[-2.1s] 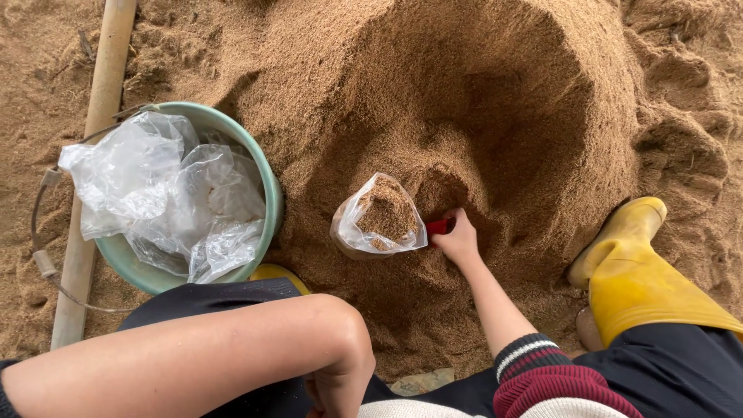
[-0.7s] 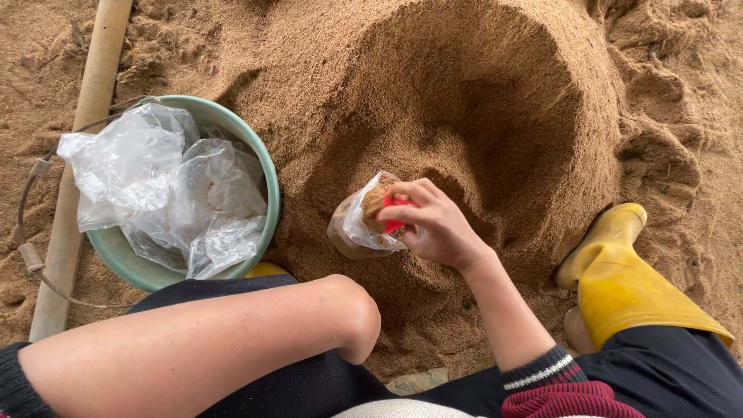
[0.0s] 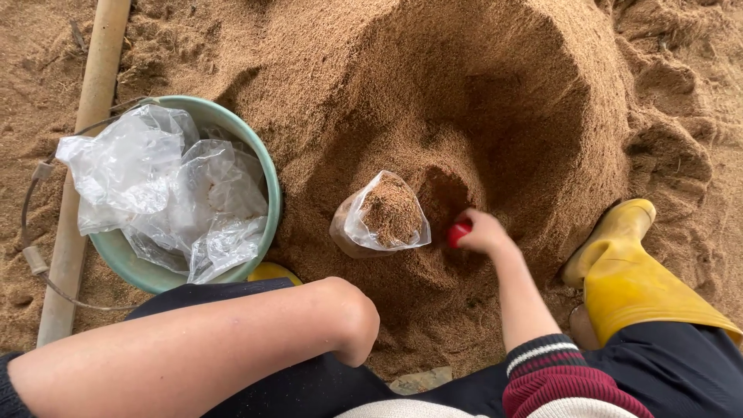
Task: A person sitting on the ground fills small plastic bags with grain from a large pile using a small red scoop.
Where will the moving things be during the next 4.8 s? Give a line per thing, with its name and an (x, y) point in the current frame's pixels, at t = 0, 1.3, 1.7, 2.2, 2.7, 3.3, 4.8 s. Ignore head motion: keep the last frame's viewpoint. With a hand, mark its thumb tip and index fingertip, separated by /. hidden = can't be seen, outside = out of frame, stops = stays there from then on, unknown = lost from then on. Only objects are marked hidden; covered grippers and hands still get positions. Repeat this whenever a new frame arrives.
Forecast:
small red scoop: (459, 232) (441, 186) (421, 206) (391, 225) (377, 225) (472, 199) (400, 212)
left hand: (338, 339)/(327, 351) (340, 341)/(329, 347) (344, 341)/(334, 348) (343, 341)/(333, 349) (340, 340)/(331, 349) (350, 349)/(330, 345) (355, 347)/(332, 336)
right hand: (465, 245)/(461, 222) (432, 199)/(447, 186) (419, 223)/(421, 207) (387, 237)/(366, 211) (373, 236)/(365, 217) (478, 209)/(490, 192) (425, 215)/(398, 196)

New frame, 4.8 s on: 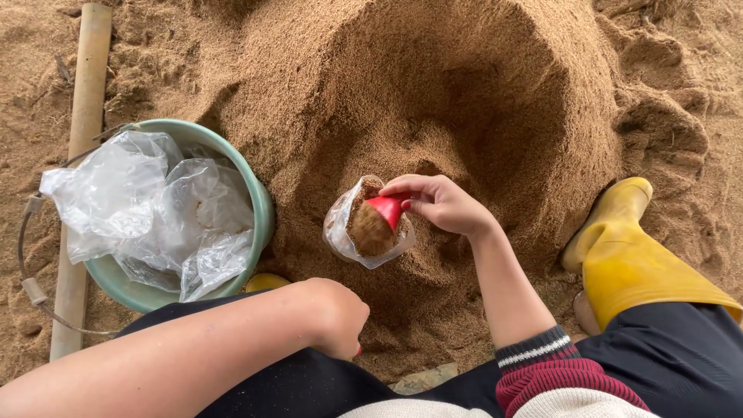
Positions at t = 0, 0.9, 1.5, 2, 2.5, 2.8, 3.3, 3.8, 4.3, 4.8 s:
small red scoop: (387, 209) (449, 207) (426, 203) (412, 196) (388, 214) (459, 179) (431, 216) (437, 192) (405, 202) (372, 223)
left hand: (349, 347)/(327, 338) (348, 351)/(328, 341) (347, 351)/(332, 336) (349, 348)/(329, 337) (350, 347)/(336, 333) (348, 348)/(331, 336) (346, 345)/(339, 330) (352, 342)/(345, 321) (360, 310)/(365, 269) (338, 298)/(339, 275)
right hand: (412, 210)/(383, 194) (463, 211)/(459, 199) (433, 204)/(424, 197) (423, 179)/(406, 172) (411, 220)/(389, 205) (472, 174)/(465, 165) (440, 219)/(438, 207) (443, 194)/(432, 182) (418, 187)/(402, 183) (387, 217)/(374, 208)

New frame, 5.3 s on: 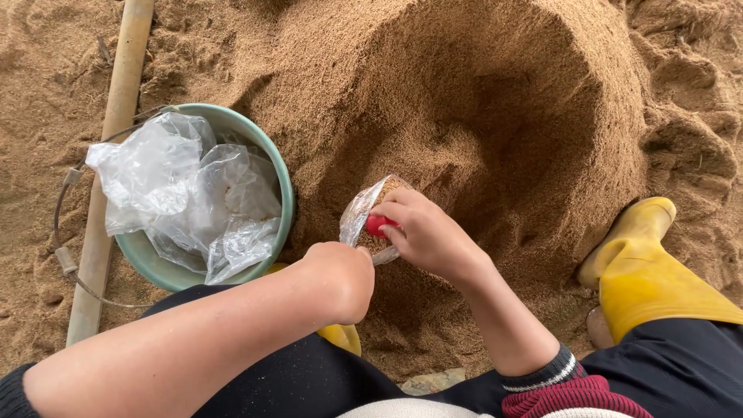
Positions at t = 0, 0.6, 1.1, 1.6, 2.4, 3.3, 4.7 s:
small red scoop: (378, 225) (450, 195) hidden hidden hidden (439, 219) hidden
clear plastic bag of grain: (370, 218) (385, 221) (379, 223) (380, 226) (386, 227) (390, 223) (365, 222)
left hand: (340, 294)/(345, 274) (354, 287)/(354, 271) (357, 289)/(339, 285) (355, 283)/(335, 286) (335, 199)/(327, 196) (378, 199)/(378, 180) (328, 181)/(330, 194)
right hand: (378, 228)/(370, 217) (458, 198)/(452, 177) (411, 216)/(409, 213) (413, 225)/(418, 222) (419, 208)/(413, 200) (438, 229)/(444, 214) (424, 218)/(434, 212)

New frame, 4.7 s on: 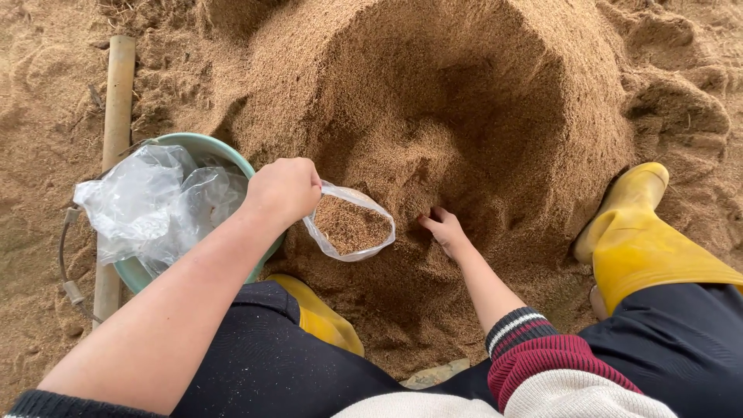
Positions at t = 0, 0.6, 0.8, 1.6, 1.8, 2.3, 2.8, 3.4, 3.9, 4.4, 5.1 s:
small red scoop: hidden (422, 174) (409, 163) (400, 148) (444, 157) (434, 210) (419, 186) (371, 171) (395, 148) (443, 211) (423, 205)
clear plastic bag of grain: (349, 223) (359, 226) (363, 222) (363, 218) (363, 217) (358, 216) (361, 215) (363, 221) (364, 214) stops
left hand: (308, 187)/(312, 200) (329, 196)/(335, 208) (322, 199)/(356, 192) (322, 204)/(355, 187) (319, 203)/(351, 183) (310, 207)/(341, 179) (316, 214)/(344, 171) (319, 210)/(348, 171) (324, 209)/(347, 175) (316, 206)/(334, 176) (315, 209)/(334, 174)
right hand: (421, 215)/(431, 208) (419, 168)/(418, 145) (402, 170)/(400, 138) (385, 177)/(393, 141) (433, 170)/(443, 143) (431, 206)/(439, 202) (426, 180)/(421, 171) (370, 194)/(367, 155) (383, 170)/(393, 142) (423, 214)/(437, 207) (427, 196)/(425, 193)

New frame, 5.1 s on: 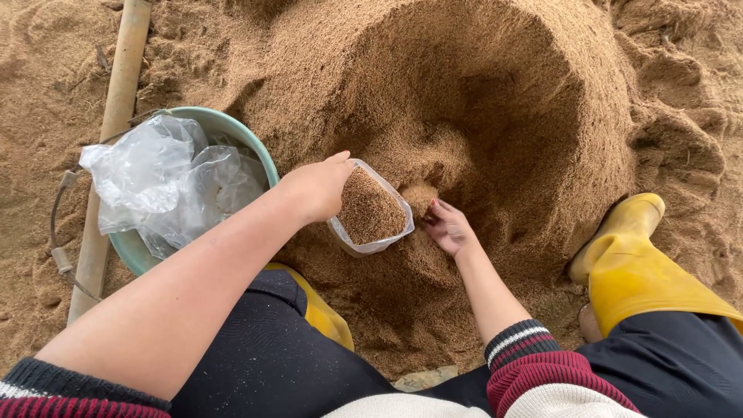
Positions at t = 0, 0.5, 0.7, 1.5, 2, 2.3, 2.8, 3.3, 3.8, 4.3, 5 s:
small red scoop: (427, 208) (401, 168) (379, 175) (452, 201) (430, 220) (436, 192) (385, 197) (450, 186) (417, 236) stops
clear plastic bag of grain: (371, 209) (374, 215) (373, 214) (370, 204) (371, 204) (376, 207) (375, 221) (365, 216) (374, 212) (359, 234) (347, 233)
left hand: (329, 198)/(349, 165) (328, 196)/(356, 164) (337, 193)/(363, 170) (324, 201)/(353, 165) (322, 205)/(354, 163) (327, 204)/(361, 162) (353, 189)/(357, 187) (346, 176)/(351, 172) (327, 208)/(315, 211) (315, 241)/(304, 235) (302, 237)/(289, 223)
right hand: (433, 199)/(430, 196) (396, 179)/(397, 146) (378, 195)/(380, 160) (443, 203)/(452, 198) (432, 199)/(432, 199) (449, 180)/(443, 173) (394, 203)/(403, 166) (443, 193)/(453, 171) (406, 201)/(416, 211) (389, 221)/(405, 225) (392, 227)/(400, 234)

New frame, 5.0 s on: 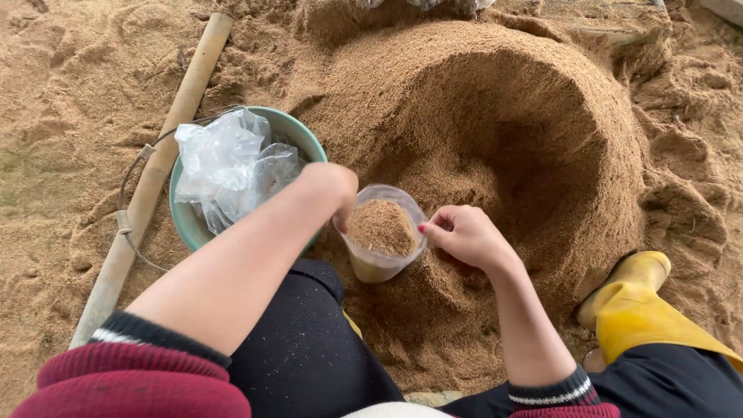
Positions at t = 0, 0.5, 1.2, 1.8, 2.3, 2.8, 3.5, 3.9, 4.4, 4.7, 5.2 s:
clear plastic bag of grain: (382, 233) (380, 230) (389, 226) (390, 224) (390, 228) (398, 227) (388, 224) (376, 248) (379, 225) (388, 228) (384, 235)
left hand: (338, 233)/(328, 220) (345, 227)/(341, 214) (334, 217)/(331, 211) (345, 216)/(337, 229) (342, 213)/(333, 228) (363, 211)/(358, 228) (405, 239)/(399, 249) (382, 227)/(385, 213) (355, 239)/(382, 180) (384, 258)/(397, 201) (388, 260)/(400, 210)
right hand: (426, 231)/(431, 240) (422, 248)/(430, 254) (428, 233)/(431, 251) (423, 237)/(433, 259) (425, 244)/(434, 263) (406, 281)/(429, 198) (363, 267)/(393, 202) (373, 230)/(388, 217) (378, 209)/(394, 216) (377, 207)/(388, 214) (379, 213)/(389, 215)

